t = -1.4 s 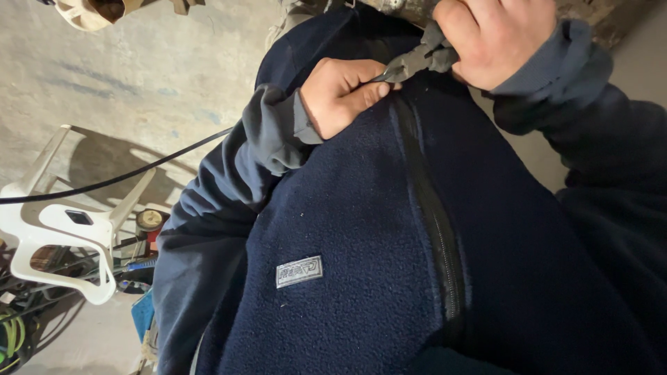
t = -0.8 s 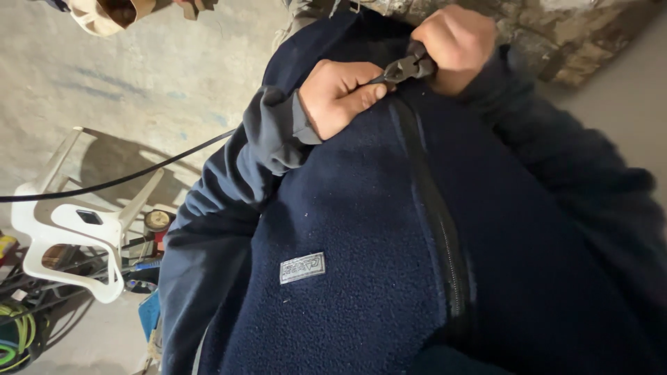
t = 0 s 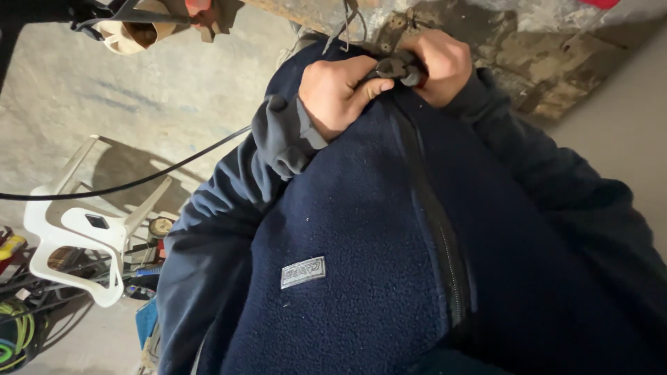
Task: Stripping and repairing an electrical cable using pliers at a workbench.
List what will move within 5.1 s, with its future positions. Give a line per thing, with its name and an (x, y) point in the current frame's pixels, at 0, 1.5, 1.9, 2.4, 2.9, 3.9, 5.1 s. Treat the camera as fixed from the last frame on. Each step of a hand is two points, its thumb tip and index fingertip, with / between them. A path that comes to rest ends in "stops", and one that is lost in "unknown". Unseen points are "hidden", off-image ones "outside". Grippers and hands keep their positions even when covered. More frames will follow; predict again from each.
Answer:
black electrical cable: (182, 164) (214, 135) (214, 129) (204, 132) (204, 140) (192, 74) (196, 167)
red and black handled cutting pliers: (404, 71) hidden (496, 22) stops
left hand: (392, 86)/(382, 74) (394, 106)/(404, 91) (390, 91)/(402, 85) (402, 75)/(401, 87) (386, 59)/(397, 93) (400, 98)/(393, 88) (393, 54)/(388, 92)

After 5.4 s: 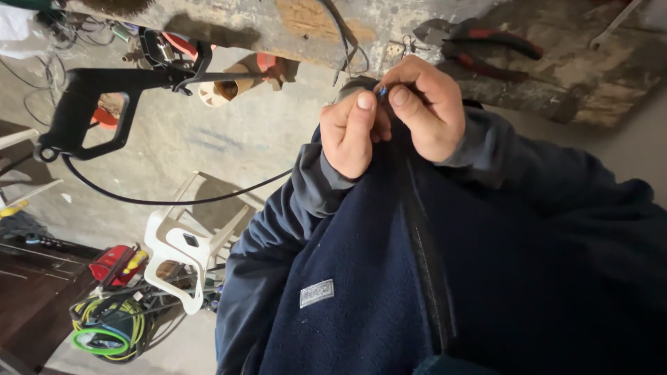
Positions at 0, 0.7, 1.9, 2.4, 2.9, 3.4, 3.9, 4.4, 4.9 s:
black electrical cable: (219, 198) (244, 184) (207, 174) (212, 160) (218, 145) (227, 93) (215, 150) (220, 147) (227, 178)
red and black handled cutting pliers: (479, 47) (479, 47) (417, 74) (424, 85) (438, 100) (485, 139) (434, 116) (458, 129) (462, 115)
left hand: (366, 96)/(381, 127) (377, 127)/(389, 117) (358, 135)/(363, 133) (362, 143)/(367, 132) (368, 151)/(370, 136) (379, 163)/(383, 143) (388, 148)/(379, 140) (392, 157)/(376, 149) (375, 155)/(375, 141)
right hand: (394, 94)/(387, 91) (620, 13)/(642, 10) (475, 56)/(422, 31) (491, 56)/(441, 36) (485, 80)/(452, 63) (521, 163)/(494, 162) (466, 111)/(444, 84) (482, 147)/(462, 144) (482, 127)/(457, 107)

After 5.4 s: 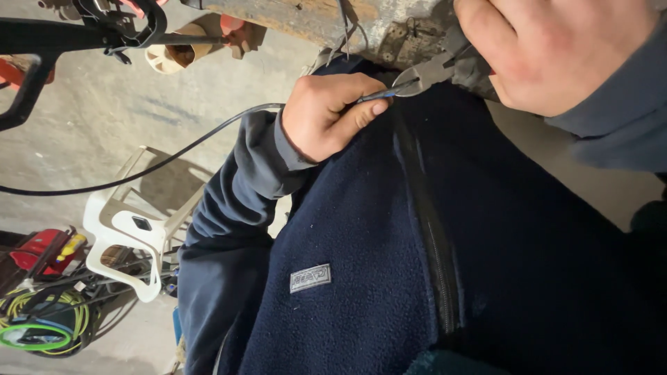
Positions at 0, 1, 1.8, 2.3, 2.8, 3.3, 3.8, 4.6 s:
black electrical cable: (203, 139) (217, 124) (139, 94) (165, 115) (191, 126) (183, 124) (187, 134) (187, 180)
red and black handled cutting pliers: (461, 58) (443, 60) (421, 86) (450, 3) outside outside stops
left hand: (385, 108)/(385, 97) (366, 100)/(350, 89) (355, 89)/(355, 90) (355, 82)/(358, 75) (373, 43)/(398, 63) (377, 36)/(398, 55) (388, 74)/(374, 50) (395, 67)/(397, 70)
right hand: (510, 28)/(485, 5) (451, 88)/(445, 55) (424, 104)/(406, 86) (441, 42)/(459, 12) (468, 13)/outside (410, 59)/(420, 46) (415, 44)/(433, 35) (406, 59)/(427, 44)

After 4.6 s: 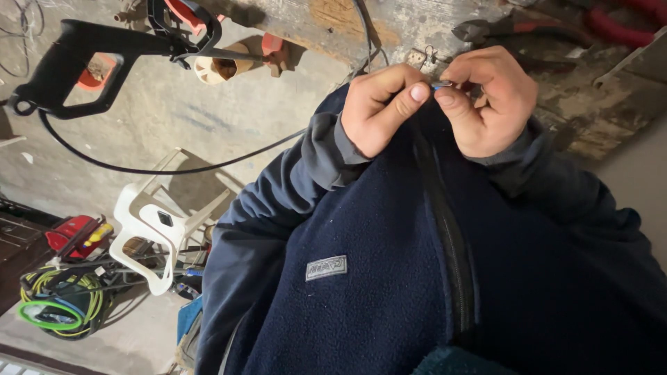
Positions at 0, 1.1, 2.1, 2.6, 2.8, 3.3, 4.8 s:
black electrical cable: (224, 165) (267, 139) (241, 168) (238, 164) (238, 164) (251, 156) (265, 129)
left hand: (424, 89)/(424, 94) (435, 102)/(431, 96) (421, 78)/(427, 103) (424, 75)/(435, 94) (420, 74)/(430, 98) (434, 100)/(441, 101) (438, 115)/(440, 101)
right hand: (434, 86)/(453, 75) (439, 92)/(445, 85) (442, 74)/(450, 70) (436, 82)/(445, 76) (440, 90)/(452, 76) (448, 101)/(466, 87) (459, 103)/(465, 94)

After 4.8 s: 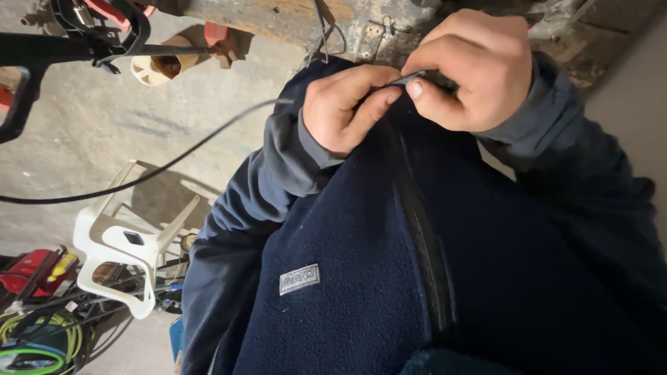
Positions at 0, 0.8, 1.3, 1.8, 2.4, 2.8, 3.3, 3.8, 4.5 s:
black electrical cable: (203, 142) (201, 126) (207, 150) (201, 149) (202, 171) (209, 156) (199, 168) (193, 170) (177, 172)
left hand: (392, 93)/(392, 77) (390, 83)/(384, 73) (392, 87)/(388, 82) (391, 82)/(384, 80) (382, 78)/(382, 96) (398, 101)/(385, 103) (379, 83)/(381, 96) (373, 68)/(393, 61) (359, 53)/(372, 67)
right hand: (411, 77)/(417, 66) (405, 68)/(404, 67) (401, 80)/(405, 64) (401, 79)/(403, 71) (410, 74)/(395, 67) (408, 78)/(394, 81) (395, 98)/(389, 70) (388, 76)/(394, 68) (372, 127)/(352, 132)

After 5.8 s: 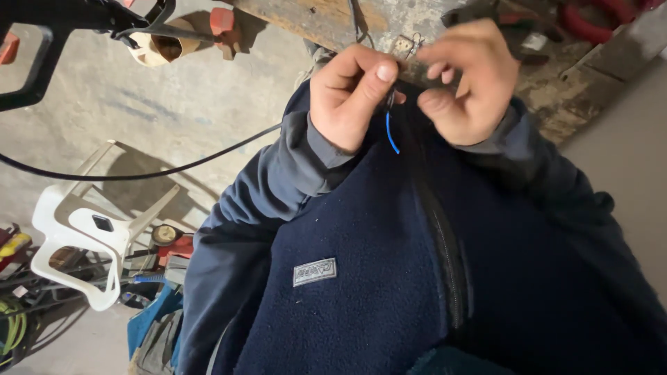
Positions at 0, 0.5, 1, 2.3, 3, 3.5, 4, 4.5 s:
black electrical cable: (208, 158) (218, 140) (236, 142) (229, 110) (237, 148) (230, 149) (222, 157) (227, 153)
left hand: (388, 69)/(396, 74) (413, 113)/(407, 98) (408, 96)/(410, 81) (407, 126)/(402, 116) (396, 103)/(391, 128) (392, 95)/(392, 119) (391, 89)/(391, 122) (391, 100)/(389, 133)
right hand: (414, 98)/(418, 71) (419, 92)/(423, 87) (419, 86)/(414, 86) (418, 101)/(410, 108) (415, 96)/(421, 87) (413, 97)/(426, 85) (406, 99)/(415, 94) (420, 106)/(420, 100)

